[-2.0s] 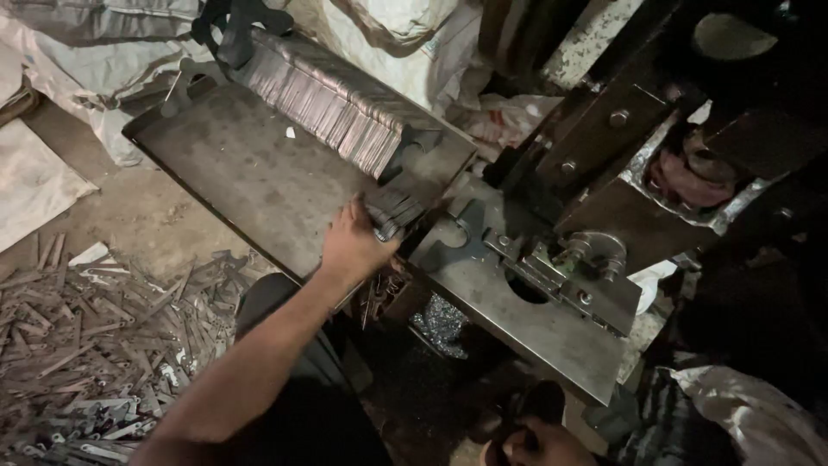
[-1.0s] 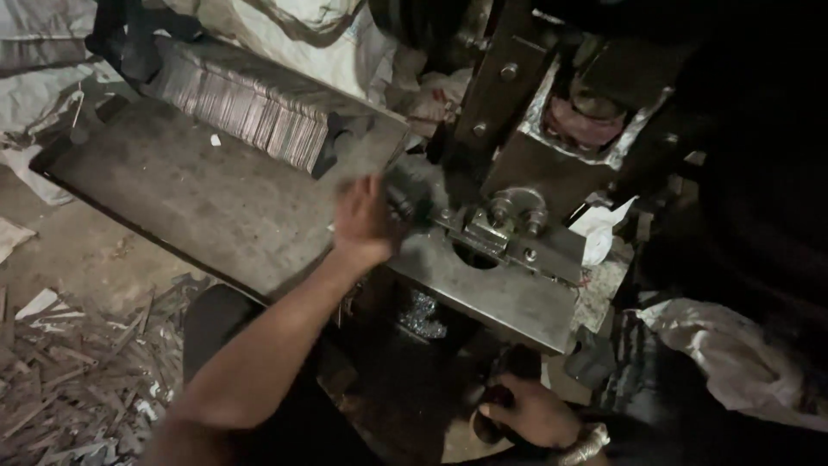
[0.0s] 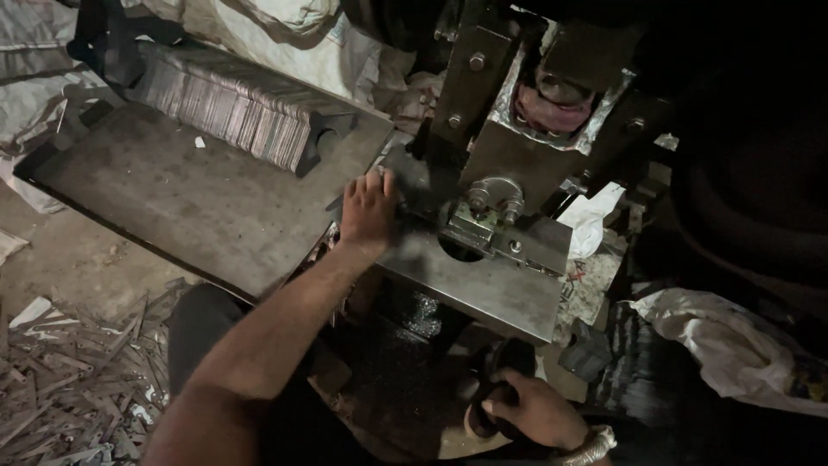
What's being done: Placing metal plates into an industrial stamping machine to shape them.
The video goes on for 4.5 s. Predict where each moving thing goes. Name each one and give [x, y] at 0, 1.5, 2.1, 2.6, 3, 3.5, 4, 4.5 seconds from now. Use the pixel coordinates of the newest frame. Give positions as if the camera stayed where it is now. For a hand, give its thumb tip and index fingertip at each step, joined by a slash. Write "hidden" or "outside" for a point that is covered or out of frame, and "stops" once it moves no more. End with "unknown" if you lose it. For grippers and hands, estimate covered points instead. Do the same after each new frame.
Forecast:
small stack of metal plates: [399, 197] [387, 196] [390, 196] [392, 193] [392, 200] [393, 203] [379, 218] [378, 204]
flat notched metal plate: hidden [420, 239] [426, 239] [420, 236] [441, 245] [462, 258] [466, 272] hidden
left hand: [389, 200]/[387, 169] [384, 242]/[400, 205] [381, 244]/[386, 205] [381, 247]/[388, 203] [378, 244]/[384, 227] [389, 240]/[389, 228] [407, 215]/[405, 201] [336, 168]/[338, 138]
right hand: [487, 404]/[499, 382] [419, 235]/[424, 233] [416, 233]/[432, 242] [409, 236]/[422, 235] [447, 235]/[455, 235] [469, 250]/[476, 246] [476, 290]/[482, 279] [434, 357]/[437, 330]

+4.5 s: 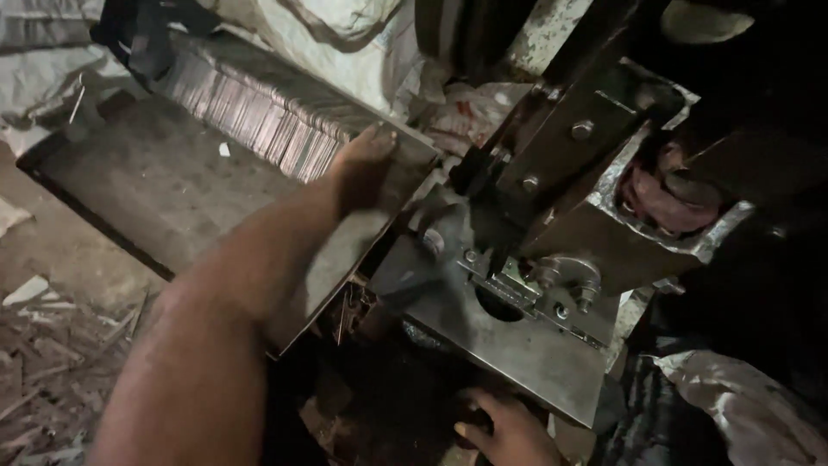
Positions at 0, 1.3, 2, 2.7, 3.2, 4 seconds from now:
large metal tray: [226, 181] [226, 181] [226, 181] [265, 177] [256, 178] [264, 183]
left hand: [383, 185]/[390, 152] [347, 310]/[328, 293] [287, 265]/[266, 264] [142, 208]/[177, 192] [137, 206]/[170, 192] [166, 195]/[153, 197]
right hand: [462, 428]/[467, 392] [461, 446]/[461, 398] [472, 434]/[470, 386] [455, 427]/[457, 393] [319, 289]/[327, 294] [338, 295]/[334, 294]

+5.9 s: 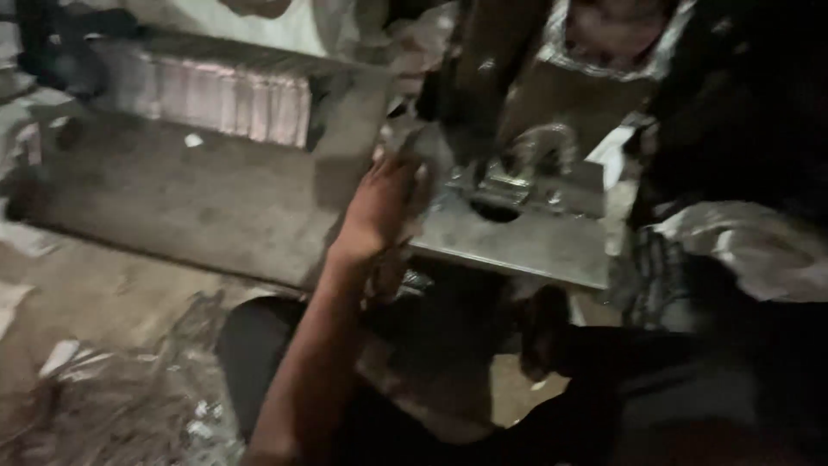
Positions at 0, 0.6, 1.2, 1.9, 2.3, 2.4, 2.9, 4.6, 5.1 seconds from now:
flat notched metal plate: hidden [426, 206] [521, 238] [513, 233] [508, 233] [511, 234] [501, 268] hidden hidden
flat notched metal plate: hidden hidden hidden hidden hidden hidden [410, 215] hidden [514, 272]
left hand: [421, 199]/[417, 168] [417, 235]/[425, 210] [503, 301]/[510, 279] [512, 289]/[512, 264] [510, 286]/[511, 264] [510, 289]/[511, 269] [410, 251]/[406, 221] unknown
right hand: outside/[354, 452] [579, 253]/[577, 252] [578, 257]/[577, 251] [551, 259]/[552, 247] [517, 276]/[507, 247] [514, 276]/[506, 253] [521, 248]/[506, 259] [546, 266]/[547, 241] [510, 312]/[507, 297]

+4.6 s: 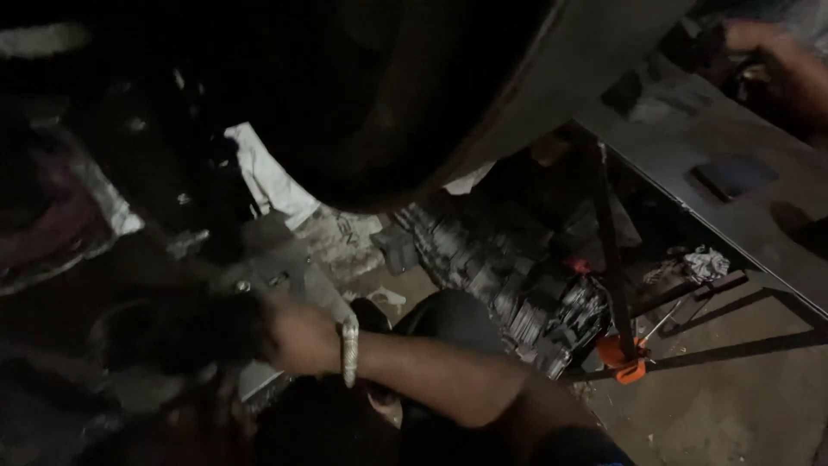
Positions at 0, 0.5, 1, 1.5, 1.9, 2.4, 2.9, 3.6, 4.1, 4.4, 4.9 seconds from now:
flat notched metal plate: hidden [177, 425] [229, 379] [209, 398] [268, 356] [292, 291] [283, 313] [236, 321] stops
flat notched metal plate: hidden hidden hidden [66, 450] [194, 368] [205, 349] [218, 354] [202, 412] [235, 382] [233, 382] [302, 339]
flat notched metal plate: hidden hidden hidden hidden hidden hidden hidden hidden hidden [100, 440] [210, 362]
right hand: [262, 338]/[239, 320] [244, 435]/[224, 430] [240, 326]/[248, 341] [230, 337]/[232, 353] [298, 308]/[307, 313] [309, 254]/[316, 249] [292, 274]/[293, 261] [255, 407]/[249, 399] [226, 341]/[227, 358] [226, 342]/[230, 363] [312, 308]/[303, 299]

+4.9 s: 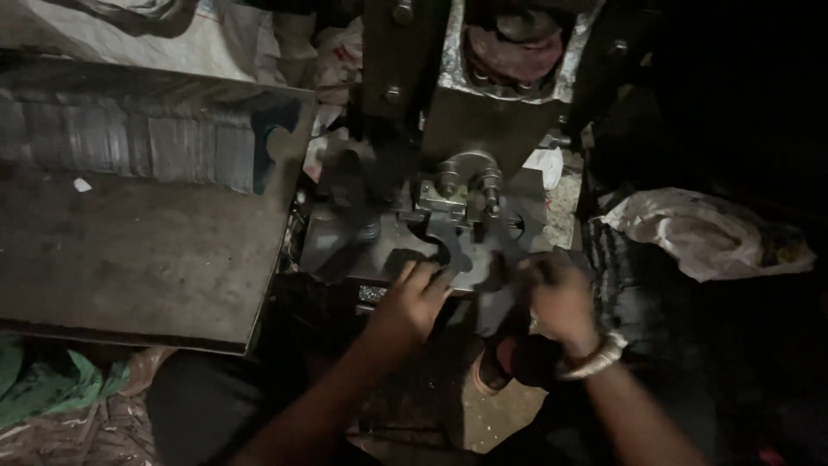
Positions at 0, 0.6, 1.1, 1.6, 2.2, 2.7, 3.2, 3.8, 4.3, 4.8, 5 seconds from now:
flat notched metal plate: [449, 246] [467, 248] [451, 249] [501, 225] [490, 245] [521, 228] [530, 215] hidden hidden hidden hidden
left hand: [451, 295]/[451, 270] [490, 310]/[491, 289] [473, 301]/[470, 282] [373, 247]/[364, 223] [379, 246]/[371, 223] [477, 303]/[479, 277] [469, 275]/[483, 264] [504, 252]/[527, 243] unknown
right hand: [530, 270]/[525, 257] [509, 189]/[515, 178] [501, 238]/[489, 214] [525, 223]/[518, 204] [527, 225]/[524, 206] [549, 173]/[551, 160] [552, 175]/[563, 171] [573, 200]/[575, 203] unknown

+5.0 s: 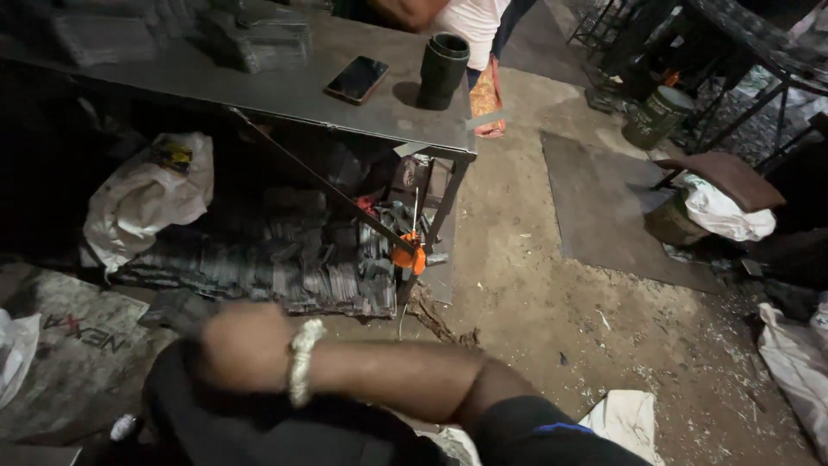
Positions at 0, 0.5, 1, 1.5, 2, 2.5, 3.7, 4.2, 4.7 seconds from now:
flat notched metal plate: hidden [38, 462] outside outside outside outside outside stops
left hand: [205, 385]/[204, 358] outside/[91, 464] outside outside outside outside outside outside outside
right hand: [200, 372]/[218, 350] [275, 300]/[284, 278] outside outside outside [98, 463]/[118, 448] outside outside outside

